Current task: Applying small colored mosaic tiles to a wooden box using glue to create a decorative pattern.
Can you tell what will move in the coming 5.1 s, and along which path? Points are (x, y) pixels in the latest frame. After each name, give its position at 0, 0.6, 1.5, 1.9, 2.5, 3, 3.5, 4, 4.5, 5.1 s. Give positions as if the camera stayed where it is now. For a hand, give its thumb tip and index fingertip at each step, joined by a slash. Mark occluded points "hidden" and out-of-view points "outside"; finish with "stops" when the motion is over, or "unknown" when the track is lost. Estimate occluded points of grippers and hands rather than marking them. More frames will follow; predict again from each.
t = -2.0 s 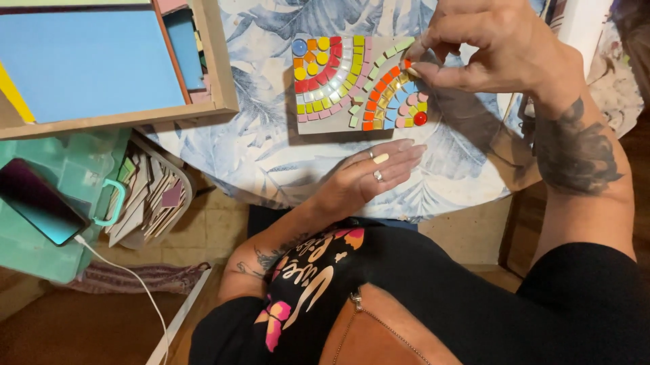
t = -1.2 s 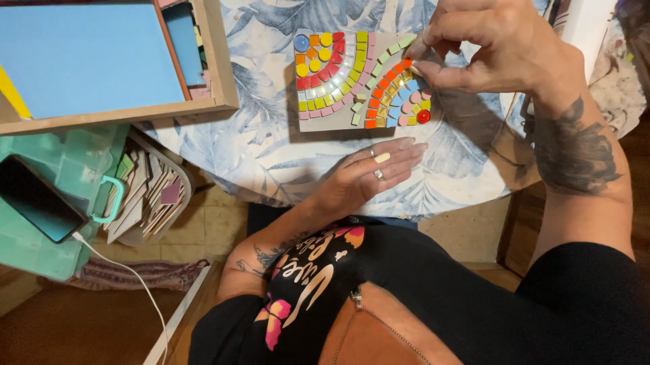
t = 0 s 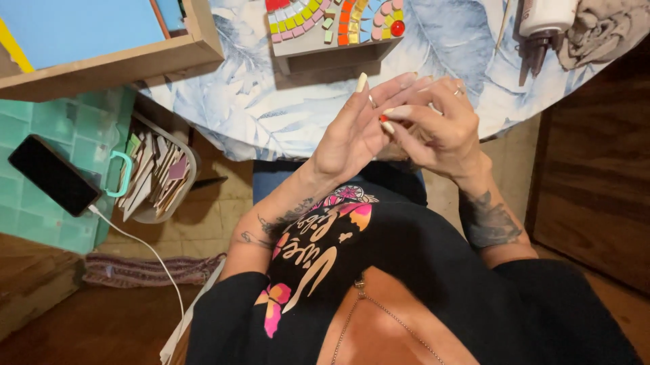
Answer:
small orange mosaic tile: (384, 118) (386, 113) (425, 19) outside outside outside outside outside stops
left hand: (364, 82)/(415, 76) (363, 92)/(409, 69) (387, 122)/(395, 78) (384, 121)/(401, 89) (378, 109)/(394, 84) (377, 109)/(395, 85) (379, 114)/(396, 86) (379, 117)/(396, 87) stops
right hand: (388, 117)/(388, 111) (390, 110)/(399, 109) (427, 17)/(435, 14) outside outside outside outside outside outside outside

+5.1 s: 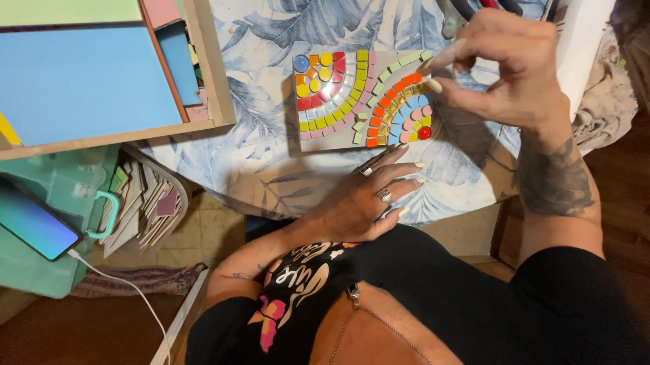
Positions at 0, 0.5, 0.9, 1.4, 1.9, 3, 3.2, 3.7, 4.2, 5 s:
long wooden skewer: hidden (520, 85) (520, 85) (520, 85) (609, 127) (509, 186) (508, 192) (508, 204) (504, 204) (501, 202)
left hand: (397, 207)/(417, 183) (417, 244)/(461, 197) (488, 284)/(529, 249) (389, 294)/(409, 272) (392, 206)/(339, 159) (380, 151)/(304, 94) (372, 152)/(309, 93) (395, 137)/(308, 98) stops
right hand: (429, 74)/(434, 65) (437, 206)/(432, 210) (427, 222)/(439, 200) (507, 121)/(516, 129) (542, 134)/(538, 142) (440, 166)/(426, 164) (433, 169)/(423, 165) (425, 176)/(414, 169) (423, 175)/(412, 166) (420, 172)/(411, 167)

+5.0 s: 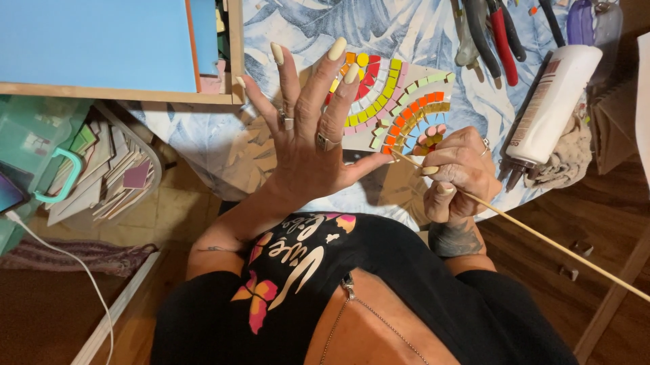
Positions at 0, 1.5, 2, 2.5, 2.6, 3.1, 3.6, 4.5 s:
long wooden skewer: (520, 224) (529, 212) (528, 212) (526, 211) (526, 211) (525, 207) (524, 207) (538, 189)
right hand: (445, 184)/(428, 178) (456, 174)/(436, 169) (455, 176)/(435, 166) (452, 175)/(431, 166) (452, 175)/(432, 165) (452, 171)/(431, 162) (450, 169)/(430, 160) (469, 154)/(446, 150)

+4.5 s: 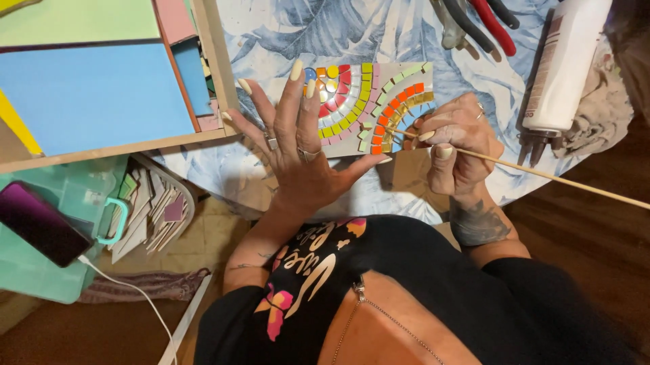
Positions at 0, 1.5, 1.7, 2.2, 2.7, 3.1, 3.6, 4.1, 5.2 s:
right hand: (444, 144)/(425, 143) (435, 152)/(417, 151) (436, 154)/(418, 152) (433, 153)/(413, 152) (432, 152)/(413, 151) (432, 152)/(413, 152) (439, 151)/(419, 148) (433, 151)/(412, 152) (441, 153)/(421, 150)

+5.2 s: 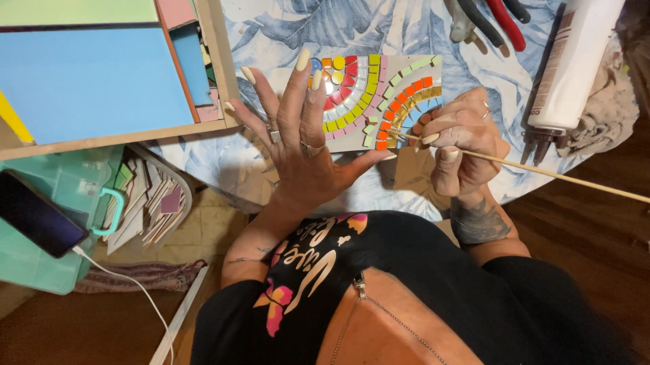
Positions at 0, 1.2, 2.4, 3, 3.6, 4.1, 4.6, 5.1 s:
left hand: (391, 155)/(317, 88) (395, 162)/(319, 90) (389, 209)/(377, 133) (389, 209)/(375, 134) (389, 208)/(371, 132) (387, 209)/(373, 134) (388, 209)/(373, 138) (384, 212)/(369, 139)
right hand: (451, 148)/(429, 145) (456, 148)/(433, 144) (457, 151)/(433, 147) (456, 150)/(437, 151) (460, 154)/(435, 149) (449, 151)/(432, 150) (457, 153)/(435, 148) (468, 147)/(439, 148)

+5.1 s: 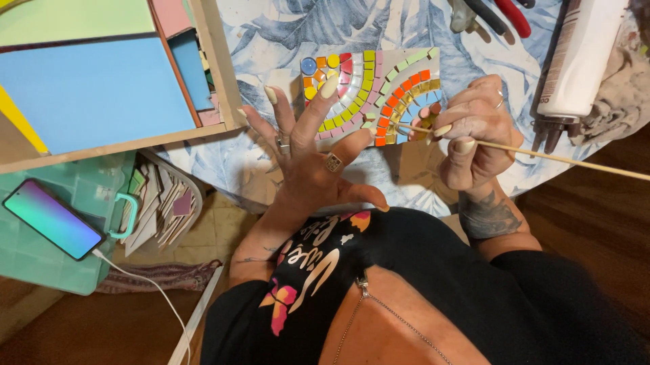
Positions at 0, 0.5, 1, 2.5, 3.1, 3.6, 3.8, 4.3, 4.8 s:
long wooden skewer: (524, 151) (532, 144) (544, 142) (530, 137) (528, 139) (527, 140) (527, 140) (533, 133) (539, 130)
left hand: (384, 207)/(368, 135) (367, 214)/(352, 133) (352, 217)/(340, 135) (352, 213)/(342, 133) (352, 212)/(343, 133) (353, 212)/(342, 134) (353, 212)/(344, 134) (393, 209)/(387, 109) (386, 203)/(388, 108)
right hand: (466, 138)/(439, 141) (463, 125)/(443, 121) (461, 132)/(441, 130) (459, 120)/(442, 116) (450, 118)/(434, 116) (450, 117)/(434, 118) (457, 119)/(439, 117) (468, 119)/(450, 114) (464, 118)/(446, 115)

